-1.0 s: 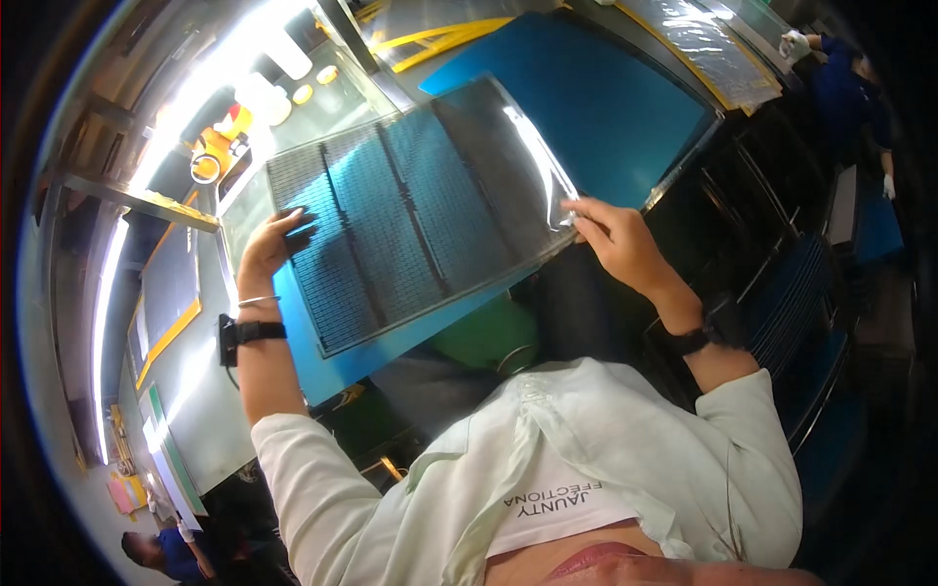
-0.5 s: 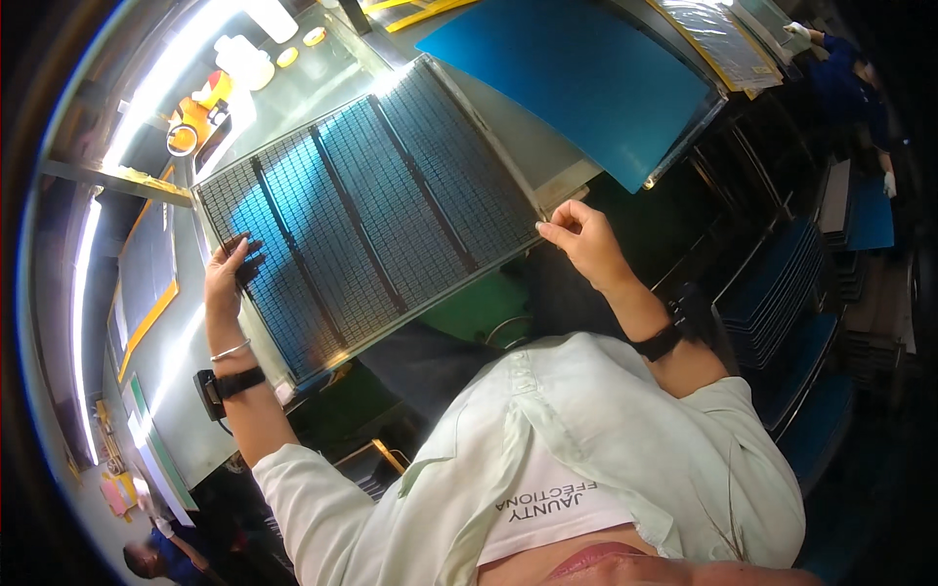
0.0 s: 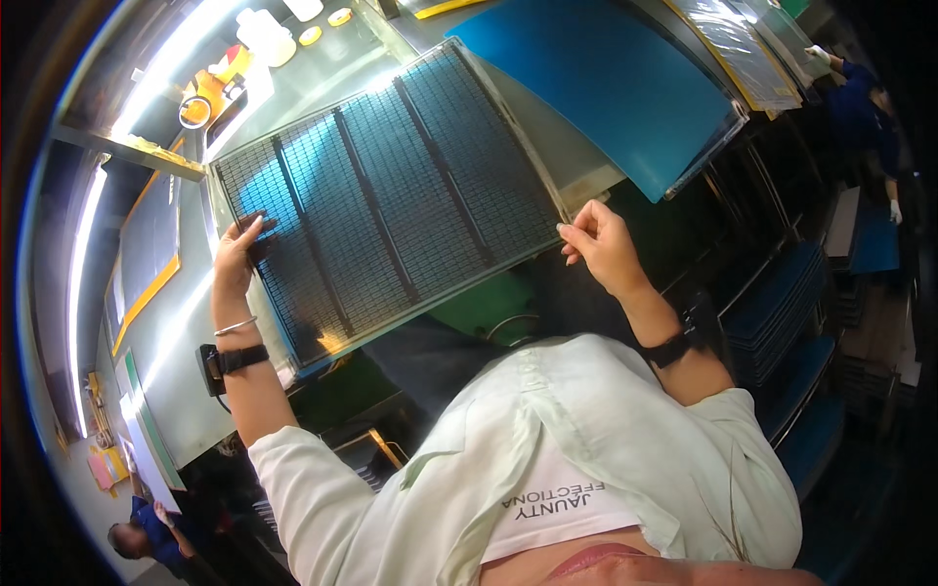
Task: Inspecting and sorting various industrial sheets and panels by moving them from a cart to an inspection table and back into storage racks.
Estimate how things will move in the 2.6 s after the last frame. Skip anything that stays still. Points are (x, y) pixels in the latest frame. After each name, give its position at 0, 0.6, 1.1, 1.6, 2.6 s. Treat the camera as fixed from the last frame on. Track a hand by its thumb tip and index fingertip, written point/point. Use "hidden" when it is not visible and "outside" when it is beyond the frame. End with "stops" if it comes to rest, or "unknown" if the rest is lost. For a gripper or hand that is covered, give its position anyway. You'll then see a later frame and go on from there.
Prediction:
left hand: (257, 218)/(261, 213) (268, 196)/(247, 187) (267, 194)/(260, 189) (260, 202)/(250, 200) (253, 201)/(242, 188)

